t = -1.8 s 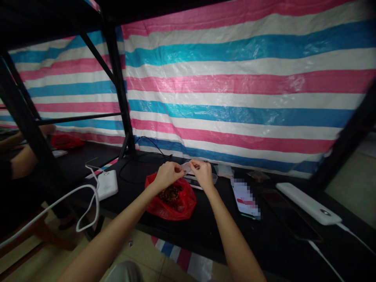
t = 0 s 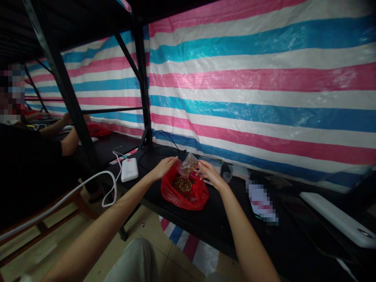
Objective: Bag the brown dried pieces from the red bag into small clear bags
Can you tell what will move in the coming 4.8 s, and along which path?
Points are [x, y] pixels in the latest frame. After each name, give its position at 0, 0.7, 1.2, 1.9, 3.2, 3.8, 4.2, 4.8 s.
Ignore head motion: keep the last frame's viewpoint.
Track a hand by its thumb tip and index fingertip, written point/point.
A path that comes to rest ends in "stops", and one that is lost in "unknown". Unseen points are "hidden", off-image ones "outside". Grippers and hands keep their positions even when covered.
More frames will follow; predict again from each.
small clear zip bag: [189, 165] [186, 170] [185, 167] [185, 170] [186, 166] [185, 162] [185, 169] [183, 175]
left hand: [177, 159]/[181, 162] [183, 162]/[181, 163] [183, 159]/[181, 160] [184, 162]/[184, 162] [183, 171]/[183, 168] [183, 170]/[183, 166] [181, 167]/[182, 166] [177, 165]/[180, 167]
right hand: [198, 164]/[194, 163] [197, 161]/[192, 161] [193, 163]/[190, 159] [193, 165]/[193, 165] [191, 167]/[190, 166] [189, 170]/[188, 167] [192, 168]/[190, 168] [193, 170]/[190, 169]

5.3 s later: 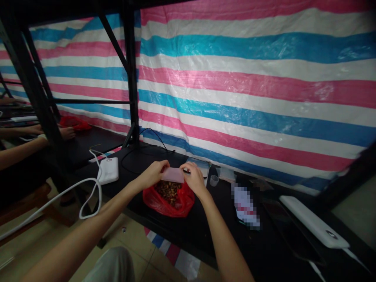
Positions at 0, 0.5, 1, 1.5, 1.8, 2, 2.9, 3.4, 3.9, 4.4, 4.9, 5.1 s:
small clear zip bag: [173, 175] [176, 175] [173, 176] [179, 155] [224, 160] [223, 164] [226, 173] stops
small clear zip bag: [260, 185] [260, 185] [260, 185] [260, 185] [260, 185] [260, 185] [258, 182] [258, 181] [226, 163] [189, 169] stops
left hand: [167, 173]/[170, 172] [167, 174]/[174, 172] [171, 176]/[173, 175] [170, 160]/[169, 167] [154, 155]/[154, 161] [153, 158]/[154, 164] [160, 163]/[158, 170] [159, 162]/[156, 169] [167, 165]/[166, 163] [183, 172]/[185, 173] [186, 163]/[183, 169] [189, 165]/[185, 171]
right hand: [182, 171]/[179, 171] [183, 171]/[179, 172] [179, 173]/[176, 173] [189, 161]/[186, 160] [229, 165]/[232, 165] [232, 171]/[233, 173] [259, 178]/[257, 174] [257, 184]/[259, 183] [234, 161]/[230, 159] [197, 168]/[192, 164] stops

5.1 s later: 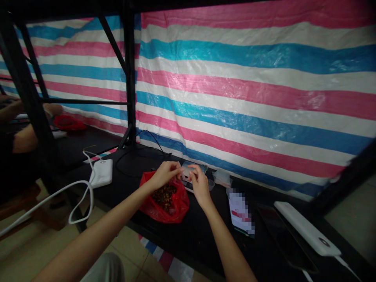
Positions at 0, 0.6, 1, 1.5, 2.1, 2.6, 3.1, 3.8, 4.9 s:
small clear zip bag: [187, 172] [192, 172] [191, 172] [189, 174] [177, 171] [170, 170] [167, 176] [164, 178] [168, 177]
left hand: [185, 169]/[181, 176] [190, 170]/[187, 177] [189, 173]/[188, 180] [186, 174]/[179, 177] [178, 167]/[177, 170] [159, 171]/[164, 171] [168, 168]/[169, 165] [171, 170]/[172, 168] [170, 175]/[171, 173]
right hand: [190, 171]/[188, 167] [186, 174]/[185, 172] [190, 172]/[187, 173] [191, 172]/[188, 171] [187, 168]/[184, 172] [181, 168]/[181, 166] [177, 170]/[174, 169] [177, 172]/[175, 169] [174, 174]/[174, 174]

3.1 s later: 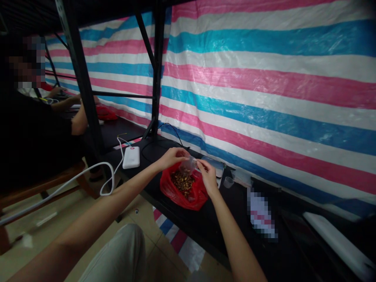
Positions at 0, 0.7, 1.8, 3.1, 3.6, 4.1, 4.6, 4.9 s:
small clear zip bag: [189, 166] [187, 168] [190, 168] [194, 170] [197, 173] [195, 175] [193, 176] [194, 170]
left hand: [190, 159]/[190, 157] [193, 161]/[193, 160] [191, 166]/[191, 164] [192, 164]/[192, 164] [191, 164]/[194, 165] [190, 170]/[195, 172] [187, 171]/[193, 172] [191, 171]/[196, 172]
right hand: [198, 162]/[195, 161] [198, 163]/[196, 161] [195, 166]/[194, 166] [202, 168]/[199, 167] [204, 171]/[201, 169] [202, 175]/[196, 173] [202, 176]/[194, 173] [203, 173]/[196, 170]

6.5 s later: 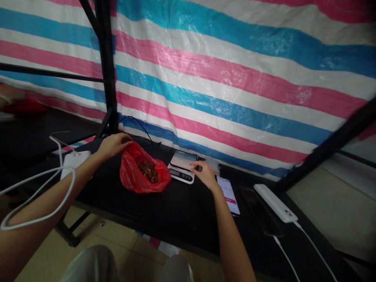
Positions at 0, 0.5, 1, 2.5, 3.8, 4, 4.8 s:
small clear zip bag: [212, 166] [212, 166] [212, 166] [210, 165] [183, 160] [183, 160] [185, 157]
red plastic bag of brown dried pieces: [145, 170] [151, 177] [149, 179] [147, 176] [143, 175] stops
left hand: [133, 143]/[132, 141] [168, 202]/[176, 199] [160, 211]/[166, 206] [118, 165]/[123, 160] [193, 167]/[191, 169] [193, 167]/[194, 167] [190, 165]/[189, 169]
right hand: [192, 169]/[191, 166] [193, 170]/[188, 166] [192, 173]/[189, 177] [211, 167]/[210, 167] [192, 164]/[190, 162] [194, 164]/[191, 163] [194, 164]/[191, 159]

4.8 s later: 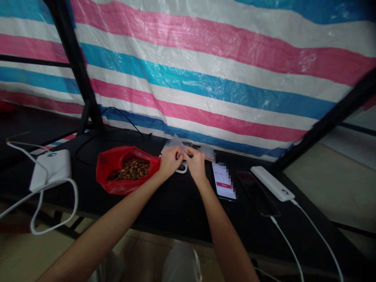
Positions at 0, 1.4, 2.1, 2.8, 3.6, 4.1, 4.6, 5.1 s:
red plastic bag of brown dried pieces: [128, 169] [128, 169] [135, 172] [137, 171] [128, 177] [128, 172] [126, 167] [126, 167]
small clear plastic cup: [194, 162] [194, 162] [194, 151] [145, 166] [134, 171] [128, 170] [136, 158] [198, 146]
left hand: [181, 154]/[180, 158] [189, 156]/[188, 145] [138, 153]/[143, 144] [116, 165]/[112, 153] [101, 163]/[108, 160] [102, 163]/[104, 160] [80, 166]/[77, 163] [191, 155]/[185, 136]
right hand: [185, 152]/[181, 147] [192, 148]/[189, 147] [189, 155]/[190, 147] [148, 169]/[147, 165] [136, 177]/[132, 168] [127, 173]/[128, 162] [135, 163]/[135, 152] [193, 144]/[198, 139]

